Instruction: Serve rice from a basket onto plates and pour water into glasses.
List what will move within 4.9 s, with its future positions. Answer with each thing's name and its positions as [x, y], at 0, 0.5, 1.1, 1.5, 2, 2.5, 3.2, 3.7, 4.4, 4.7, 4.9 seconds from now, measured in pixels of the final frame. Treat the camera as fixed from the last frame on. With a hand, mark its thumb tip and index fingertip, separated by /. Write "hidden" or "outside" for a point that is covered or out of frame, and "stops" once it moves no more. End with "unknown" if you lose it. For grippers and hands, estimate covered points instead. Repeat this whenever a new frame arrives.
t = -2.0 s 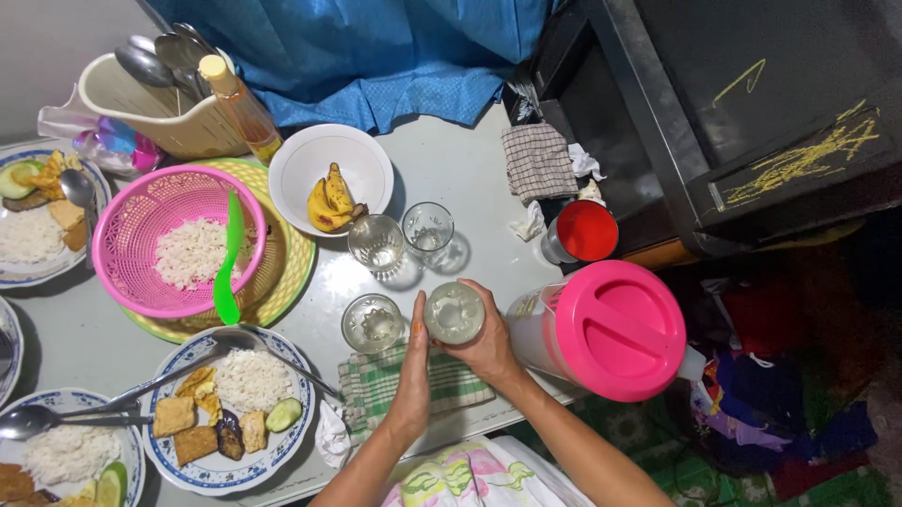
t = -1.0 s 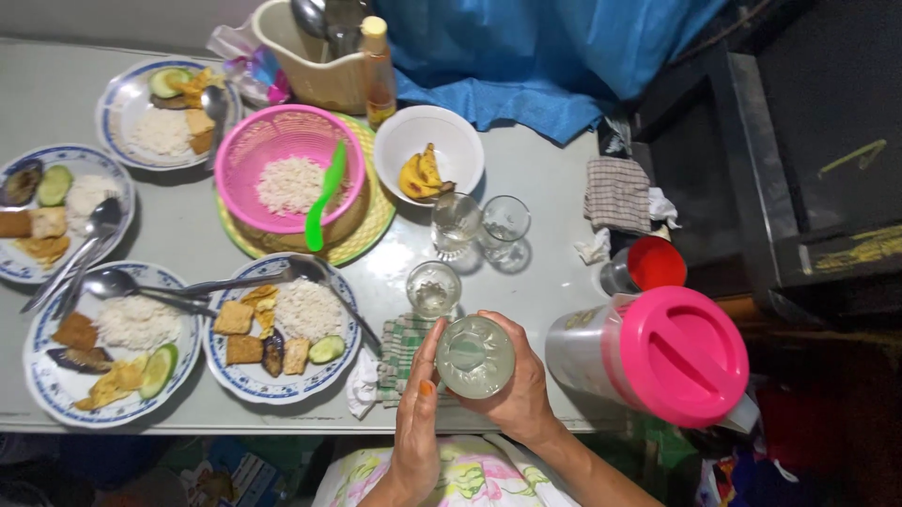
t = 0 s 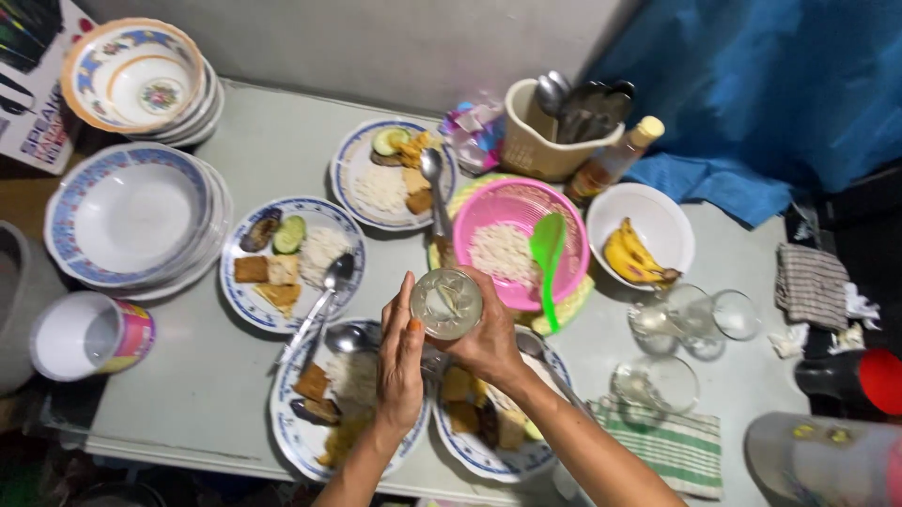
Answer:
clear drinking glass: [445, 304] [402, 266] [400, 263] [395, 254] stops
plastic pitcher with pink lid: [834, 462] [834, 462] [834, 462] [834, 462] [834, 462] [834, 462] [820, 475] [765, 457] stops
left hand: [413, 323]/[408, 277] [372, 274]/[368, 245] [371, 270]/[370, 244] [360, 290]/[356, 265] [497, 363]/[498, 334] outside/[817, 468] outside/[871, 453] outside/[770, 450] [779, 506]/[745, 446] [772, 502]/[740, 439] [773, 500]/[742, 441]
right hand: [421, 335]/[455, 269] [384, 292]/[414, 240] [388, 292]/[411, 238] [399, 308]/[431, 245] [564, 383]/[580, 350] outside outside outside outside outside outside/[857, 499]

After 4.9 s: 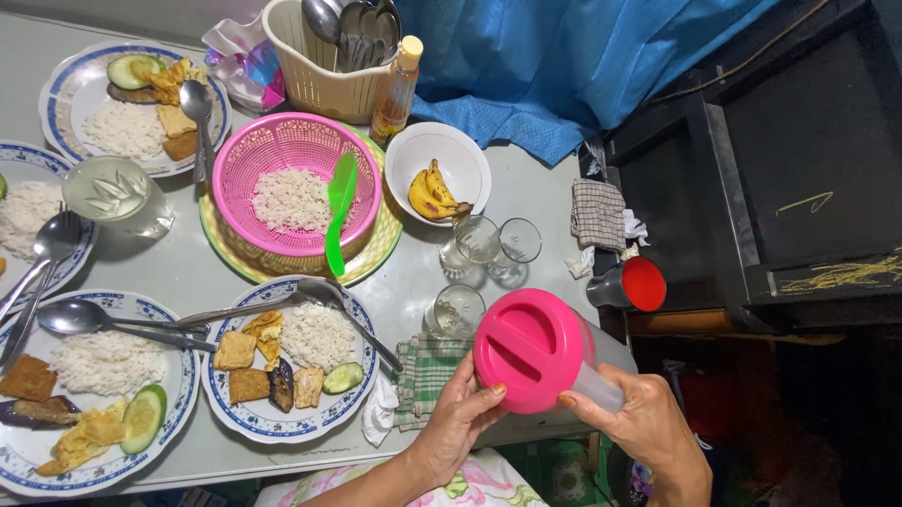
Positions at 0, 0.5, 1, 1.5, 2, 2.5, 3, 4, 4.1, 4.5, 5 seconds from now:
left hand: [502, 386]/[496, 342] [499, 380]/[495, 341] [498, 379]/[495, 342] [498, 378]/[496, 340] [498, 376]/[496, 339] [500, 378]/[496, 339] [505, 381]/[492, 336] [503, 381]/[478, 336] [504, 387]/[471, 333] [524, 427]/[495, 336] [509, 395]/[492, 332]
right hand: [564, 397]/[574, 370] [558, 388]/[574, 359] [558, 392]/[571, 367] [559, 390]/[571, 366] [558, 387]/[571, 365] [559, 387]/[572, 370] [564, 386]/[588, 376] [585, 365]/[592, 369] [585, 361]/[594, 369] [583, 354]/[593, 357] [572, 352]/[586, 352]

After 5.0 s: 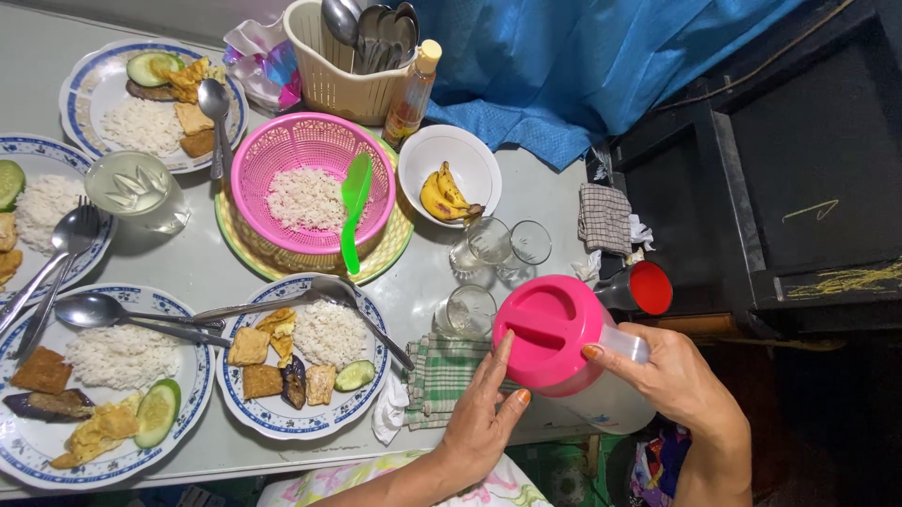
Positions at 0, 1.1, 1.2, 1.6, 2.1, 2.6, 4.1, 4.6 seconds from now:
left hand: [525, 390]/[508, 328] [526, 387]/[510, 329] [526, 388]/[509, 328] [530, 401]/[512, 329] [531, 394]/[514, 333] [534, 401]/[524, 336] [510, 361]/[510, 343] [509, 359]/[509, 341]

